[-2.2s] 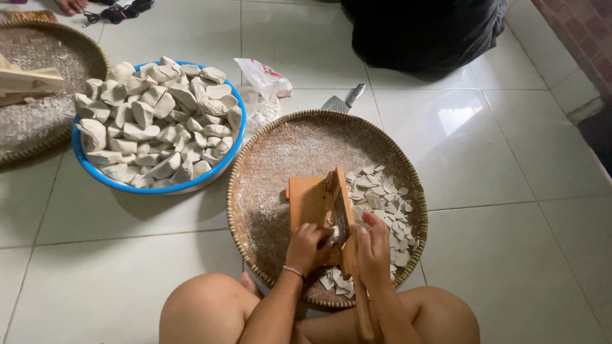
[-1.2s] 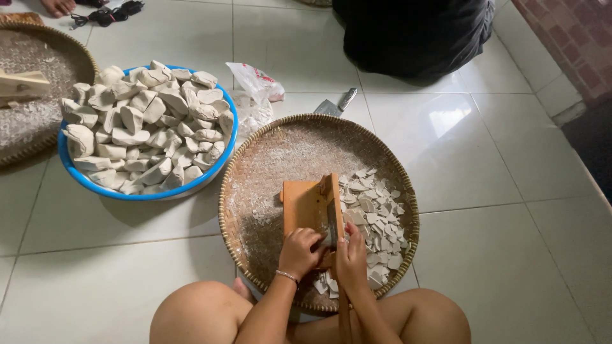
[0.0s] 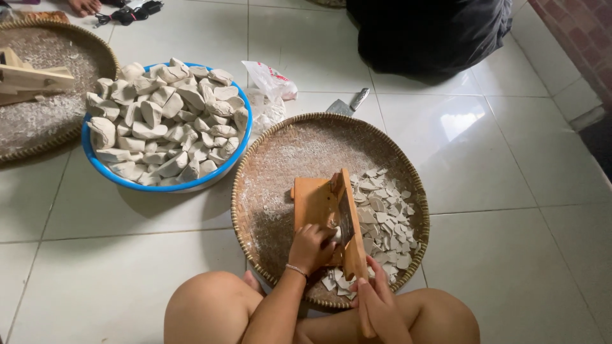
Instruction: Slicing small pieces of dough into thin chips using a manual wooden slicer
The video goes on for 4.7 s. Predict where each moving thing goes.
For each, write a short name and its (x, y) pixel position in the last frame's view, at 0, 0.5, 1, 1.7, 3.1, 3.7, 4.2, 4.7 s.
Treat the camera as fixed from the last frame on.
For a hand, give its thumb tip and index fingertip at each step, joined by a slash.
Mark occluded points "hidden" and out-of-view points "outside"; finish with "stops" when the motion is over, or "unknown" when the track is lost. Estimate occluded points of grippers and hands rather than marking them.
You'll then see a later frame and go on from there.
wooden slicer with lever blade: (331, 220) (329, 221) (330, 219) (329, 220) (329, 219) (330, 220) (320, 213) (320, 213)
left hand: (334, 241)/(335, 232) (334, 239)/(328, 225) (330, 242)/(331, 227) (330, 240)/(330, 226) (339, 241)/(335, 234) (328, 239)/(333, 234) (326, 232)/(323, 226) (331, 230)/(330, 226)
right hand: (362, 277)/(366, 255) (354, 221)/(362, 205) (353, 231)/(364, 212) (351, 283)/(360, 267) (359, 278)/(357, 268) (347, 282)/(356, 278) (349, 271)/(351, 268) (353, 266)/(358, 267)

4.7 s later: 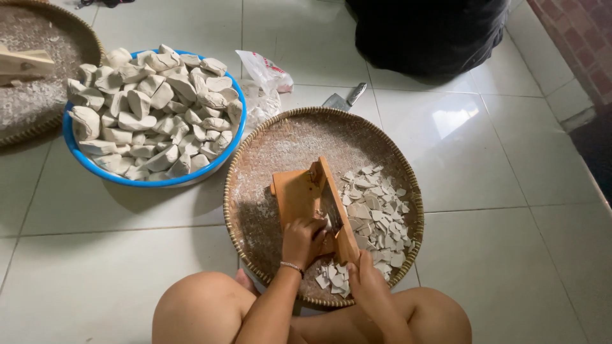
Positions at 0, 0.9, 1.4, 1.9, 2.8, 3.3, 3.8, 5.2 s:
left hand: (327, 228)/(326, 224) (319, 227)/(320, 229) (325, 229)/(326, 221) (310, 225)/(319, 228) (323, 231)/(320, 224) (320, 227)/(319, 230) (326, 229)/(324, 224) (329, 228)/(326, 222)

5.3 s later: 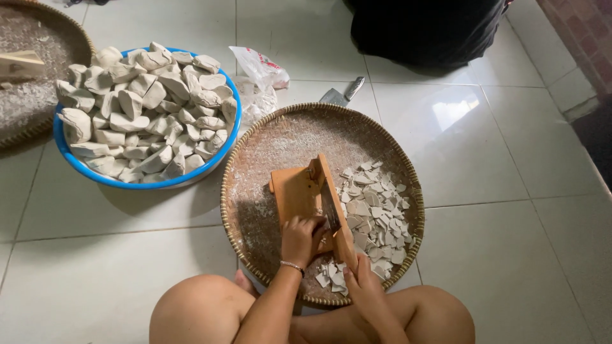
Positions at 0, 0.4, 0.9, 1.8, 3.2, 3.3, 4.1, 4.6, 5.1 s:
left hand: (319, 230)/(318, 219) (321, 222)/(317, 217) (311, 223)/(317, 226) (314, 226)/(319, 225) (311, 225)/(316, 230) (316, 221)/(315, 231) (321, 223)/(318, 228) (324, 226)/(319, 229) (320, 222)/(324, 223)

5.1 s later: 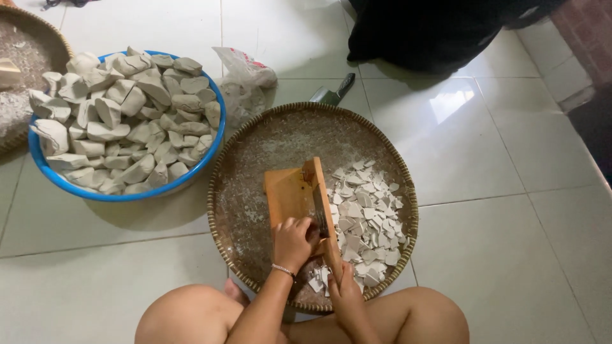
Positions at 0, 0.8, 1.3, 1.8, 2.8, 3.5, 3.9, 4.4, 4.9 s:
wooden slicer with lever blade: (306, 210) (302, 212) (302, 217) (298, 214) (296, 224) (312, 218) (309, 222) (300, 213) (300, 215)
curved grey dough wedge: (106, 133) (106, 133) (106, 133) (106, 133) (106, 133) (106, 133) (115, 136) (153, 167) (299, 239)
left hand: (311, 228)/(315, 228) (365, 241)/(378, 221) (330, 289)/(334, 267) (323, 273)/(315, 250) (305, 289)/(303, 252) (103, 150)/(90, 125) (107, 148)/(98, 135) (167, 183)/(142, 169) (303, 239)/(295, 235)
right hand: (331, 276)/(335, 269) (331, 278)/(339, 264) (323, 274)/(325, 268) (319, 253)/(312, 262) (376, 272)/(369, 265) (350, 264)/(348, 257) (343, 273)/(342, 262) (340, 254)/(333, 255) (331, 271)/(323, 279)

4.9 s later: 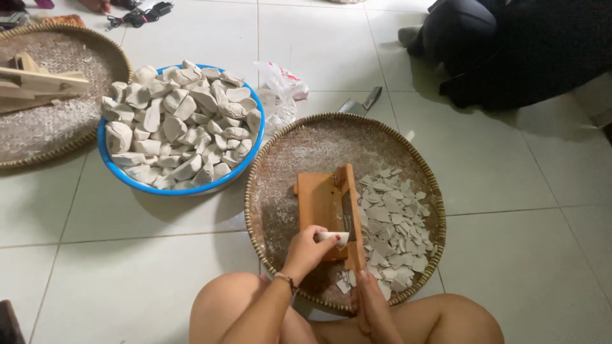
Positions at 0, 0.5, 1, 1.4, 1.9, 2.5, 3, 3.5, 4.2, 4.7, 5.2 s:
wooden slicer with lever blade: (333, 216) (333, 216) (334, 217) (335, 220) (336, 221) (333, 221) (334, 219) (336, 222) (334, 222) (336, 222) (340, 228)
left hand: (337, 237)/(328, 235) (327, 226)/(326, 245) (329, 237)/(334, 229) (334, 238)/(332, 226) (327, 231)/(331, 225) (336, 238)/(334, 226) (332, 238)/(332, 227) (329, 233)/(331, 230) (341, 239)/(334, 232) (337, 242)/(334, 227) (343, 240)/(338, 230)
right hand: (363, 270)/(354, 279) (361, 271)/(353, 276) (361, 273)/(354, 281) (363, 277)/(356, 285) (369, 274)/(362, 287) (366, 224)/(373, 211) (382, 257)/(370, 250) (388, 282)/(371, 277) (357, 216)/(371, 201) (378, 286)/(376, 274) (395, 238)/(395, 221)

